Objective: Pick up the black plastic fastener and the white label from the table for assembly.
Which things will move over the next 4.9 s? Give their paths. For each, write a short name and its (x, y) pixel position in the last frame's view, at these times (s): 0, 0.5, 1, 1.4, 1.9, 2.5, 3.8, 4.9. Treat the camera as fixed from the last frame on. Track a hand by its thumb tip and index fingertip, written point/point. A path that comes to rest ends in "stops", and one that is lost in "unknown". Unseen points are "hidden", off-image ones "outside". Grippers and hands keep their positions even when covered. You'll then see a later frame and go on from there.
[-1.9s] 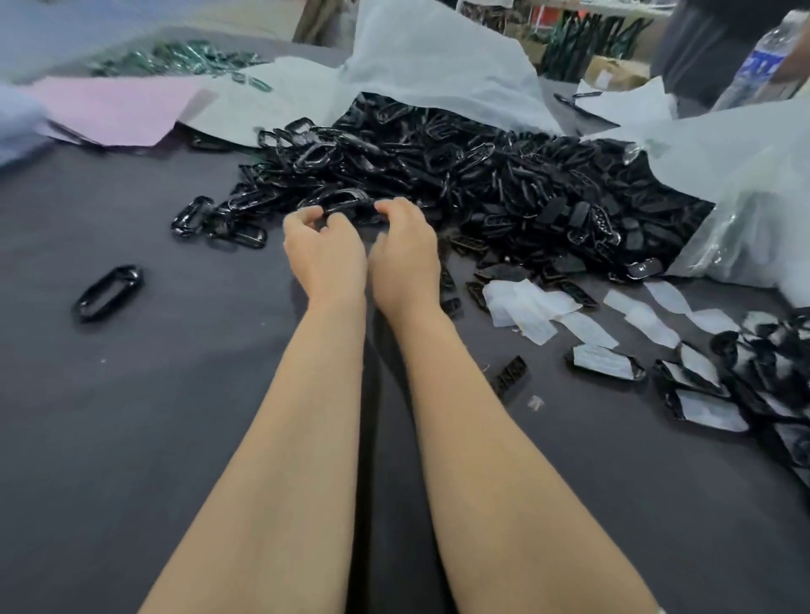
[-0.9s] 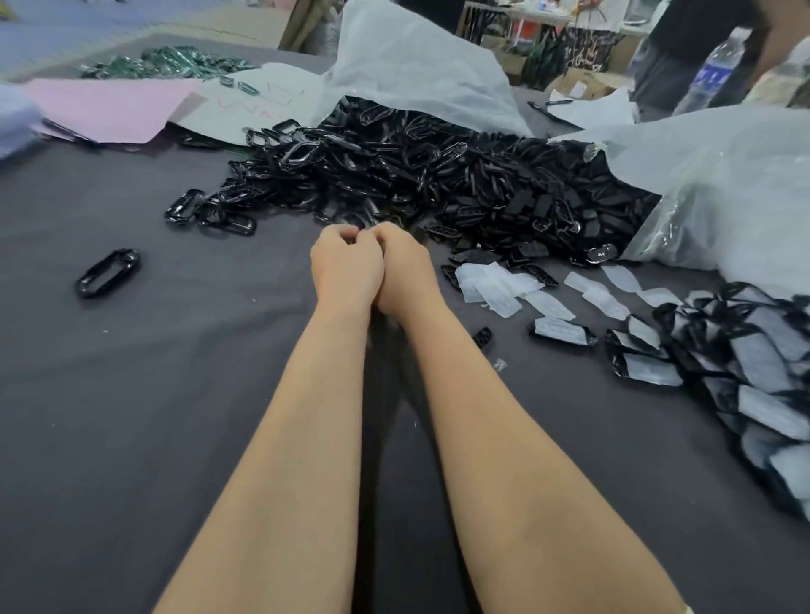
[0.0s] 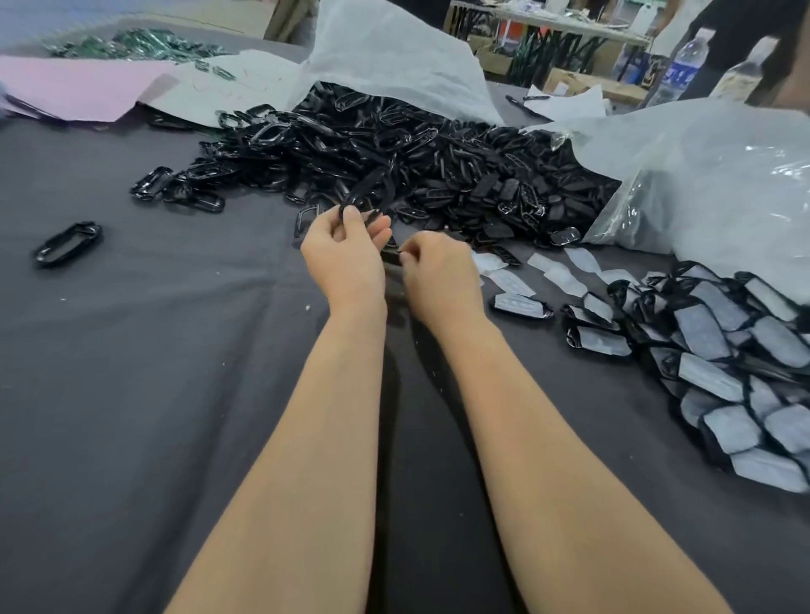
black oval plastic fastener frame: (367, 196) (419, 231) (437, 230) (438, 225) (444, 228) (401, 217) (401, 214) (450, 224)
black plastic fastener insert: (394, 257) (459, 220) (444, 234) (442, 230) (447, 232) (405, 218) (406, 216) hidden
translucent white label: hidden hidden hidden hidden hidden (468, 262) (442, 281) (464, 225)
left hand: (345, 214)/(356, 211) (399, 228)/(407, 216) (427, 229)/(425, 218) (422, 226)/(419, 213) (425, 227)/(429, 219) (386, 223)/(380, 213) (384, 216)/(382, 204) (447, 230)/(443, 214)
right hand: (407, 249)/(404, 251) (470, 227)/(468, 223) (456, 230)/(462, 221) (461, 226)/(465, 223) (466, 230)/(468, 230) (473, 253)/(467, 252) (454, 276)/(452, 260) (482, 219)/(482, 216)

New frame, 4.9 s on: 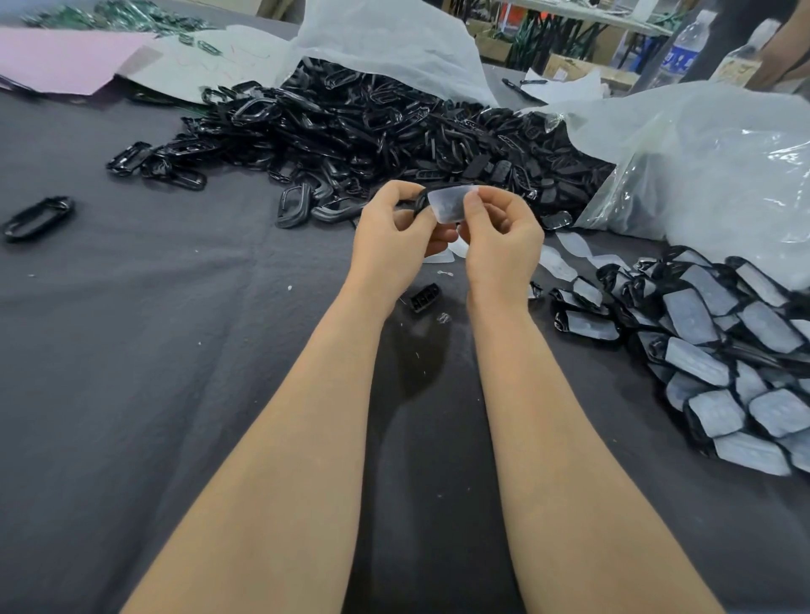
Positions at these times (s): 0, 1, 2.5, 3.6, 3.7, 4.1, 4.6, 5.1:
black oval plastic fastener frame: (437, 203) (444, 206) (422, 214) (430, 221) (430, 221) (436, 216) (649, 232) (719, 290)
translucent white label: (451, 204) (446, 206) (425, 212) (431, 220) (432, 220) (438, 216) (649, 232) (711, 288)
left hand: (433, 209)/(429, 192) (435, 216)/(428, 202) (418, 214)/(427, 206) (412, 225)/(417, 208) (408, 225)/(400, 204) (416, 214)/(410, 203) (626, 221)/(609, 211) (682, 266)/(657, 236)
right hand: (469, 198)/(469, 195) (463, 202)/(456, 210) (431, 212)/(431, 212) (440, 229)/(451, 216) (441, 233)/(452, 219) (451, 224)/(459, 216) (671, 230)/(673, 233) (746, 286)/(774, 279)

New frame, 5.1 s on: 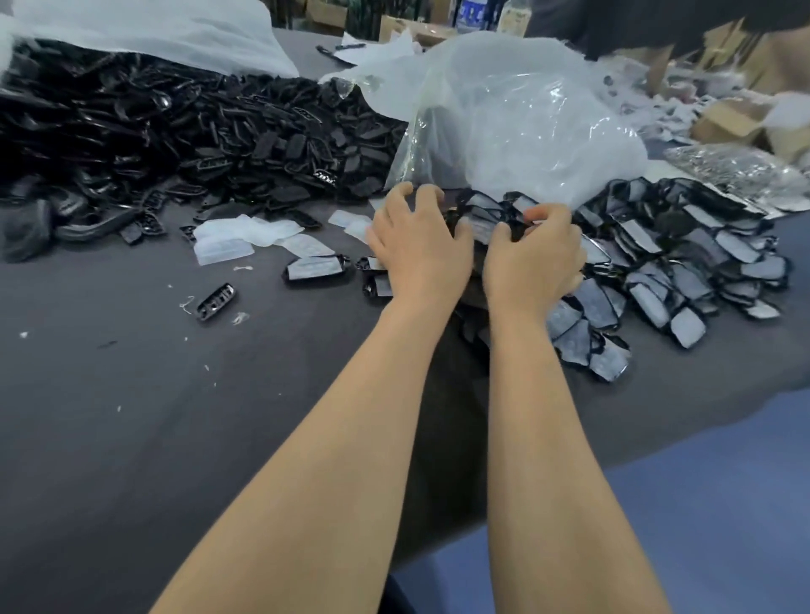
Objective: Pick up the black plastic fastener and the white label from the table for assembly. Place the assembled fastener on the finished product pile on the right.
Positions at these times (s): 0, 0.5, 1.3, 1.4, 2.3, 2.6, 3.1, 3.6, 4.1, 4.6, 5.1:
black oval plastic fastener frame: (487, 229) (475, 240) stops
black oval plastic fastener frame: (96, 227) (96, 227) (73, 218) (74, 220) (182, 241) (215, 247) (243, 218) (162, 208) (202, 211) (193, 203) (227, 210)
black plastic fastener insert: (215, 301) (215, 301) (215, 301) (215, 301) (215, 301) (215, 301) (215, 301) (205, 295) (213, 210) (213, 231) (211, 215)
left hand: (459, 213)/(437, 190) (140, 171)/(136, 155) (30, 234)/(40, 202) (23, 235)/(35, 205) (175, 199)/(206, 200) (118, 191)/(173, 194) (193, 207)/(200, 214) (108, 214)/(116, 202) (149, 207)/(159, 193) (135, 212)/(143, 190) (177, 207)/(181, 192)
right hand: (511, 221)/(531, 209) (190, 202)/(186, 196) (98, 254)/(101, 261) (99, 244)/(113, 244) (190, 228)/(173, 216) (198, 233)/(198, 218) (224, 214)/(215, 217) (197, 268)/(204, 269) (233, 214)/(236, 212) (220, 241)/(203, 208) (225, 194)/(238, 196)

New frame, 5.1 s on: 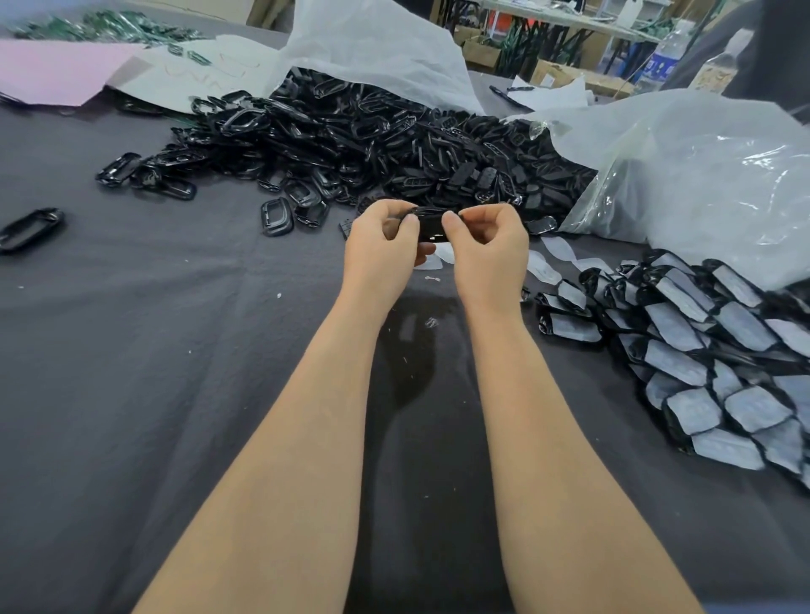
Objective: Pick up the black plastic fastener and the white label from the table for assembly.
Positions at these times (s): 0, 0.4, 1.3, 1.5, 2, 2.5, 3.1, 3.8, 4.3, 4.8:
black oval plastic fastener frame: (429, 224) (428, 224) (384, 209) (365, 205) (378, 207) (384, 210) (403, 215) (416, 215) (430, 213) (438, 214)
black plastic fastener insert: (433, 228) (432, 225) (390, 209) (370, 205) (383, 207) (391, 211) (408, 217) (420, 220) hidden hidden
translucent white label: (429, 263) (429, 263) (429, 263) (418, 258) (431, 225) (436, 224) (444, 201) (440, 197) (437, 216) (445, 217)
left hand: (407, 216)/(415, 205) (414, 218)/(417, 204) (371, 214)/(370, 198) (352, 212)/(344, 196) (365, 210)/(356, 194) (372, 211)/(368, 195) (383, 217)/(383, 199) (396, 218)/(402, 195) (415, 221)/(421, 199) (419, 220)/(425, 200)
right hand: (448, 212)/(459, 216) (451, 220)/(462, 218) (464, 224)/(460, 215) (416, 253)/(419, 235) (439, 225)/(434, 224) (454, 226)/(452, 217) (459, 207)/(468, 197) (461, 201)/(462, 199) (459, 207)/(455, 207) (459, 211)/(474, 203)

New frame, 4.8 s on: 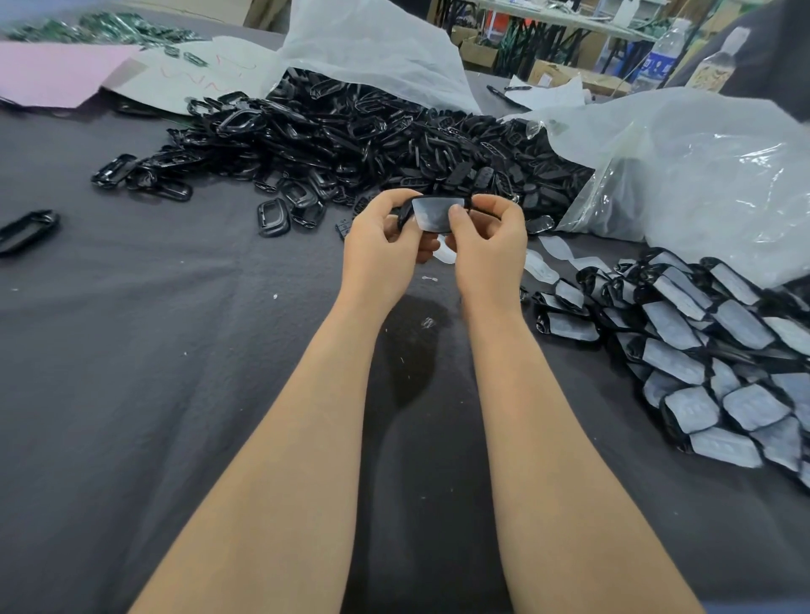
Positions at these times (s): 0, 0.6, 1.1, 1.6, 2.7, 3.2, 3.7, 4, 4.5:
left hand: (415, 218)/(421, 198) (418, 221)/(426, 197) (418, 220)/(427, 199) (414, 221)/(411, 201) (421, 220)/(418, 210) (425, 224)/(423, 213) (427, 229)/(423, 215) (428, 215)/(420, 212) (428, 228)/(424, 210)
right hand: (455, 209)/(470, 202) (453, 216)/(457, 209) (452, 220)/(456, 211) (446, 215)/(446, 209) (452, 213)/(454, 205) (447, 218)/(456, 216) (453, 217)/(456, 218) (443, 213)/(445, 219) (441, 222)/(450, 218)

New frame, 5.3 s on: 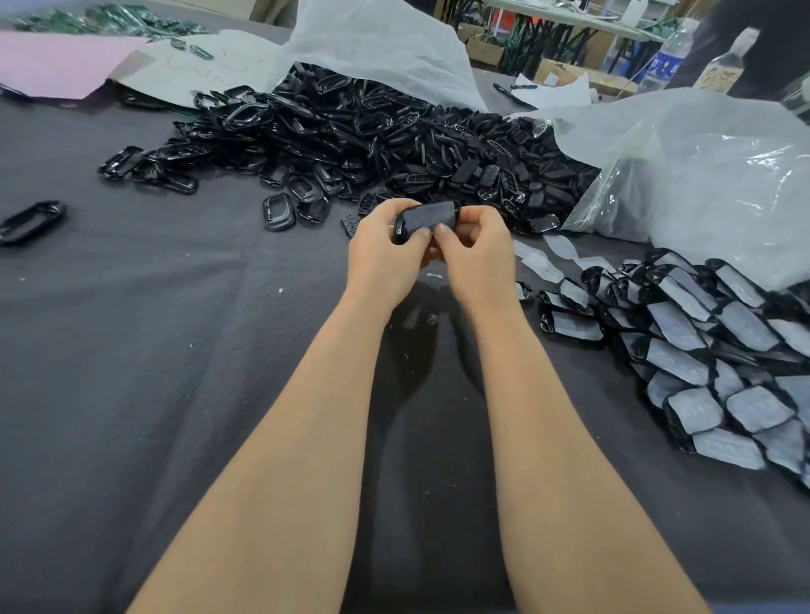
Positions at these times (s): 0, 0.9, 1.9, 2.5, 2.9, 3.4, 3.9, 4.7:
black oval plastic fastener frame: (427, 220) (441, 232) (423, 228) (428, 232) (422, 226) (426, 227) (423, 226) (497, 213)
translucent white label: (428, 218) (442, 231) (426, 228) (431, 232) (425, 226) (427, 226) (426, 224) (500, 212)
left hand: (422, 230)/(424, 204) (424, 240)/(439, 217) (418, 225)/(420, 220) (422, 225)/(426, 219) (412, 220)/(418, 208) (409, 227)/(415, 218) (404, 233)/(420, 217) (479, 213)/(467, 196)
right hand: (438, 228)/(446, 219) (462, 218)/(459, 219) (438, 221)/(438, 215) (449, 220)/(445, 218) (441, 224)/(443, 215) (439, 230)/(450, 216) (440, 235)/(445, 220) (522, 218)/(529, 198)

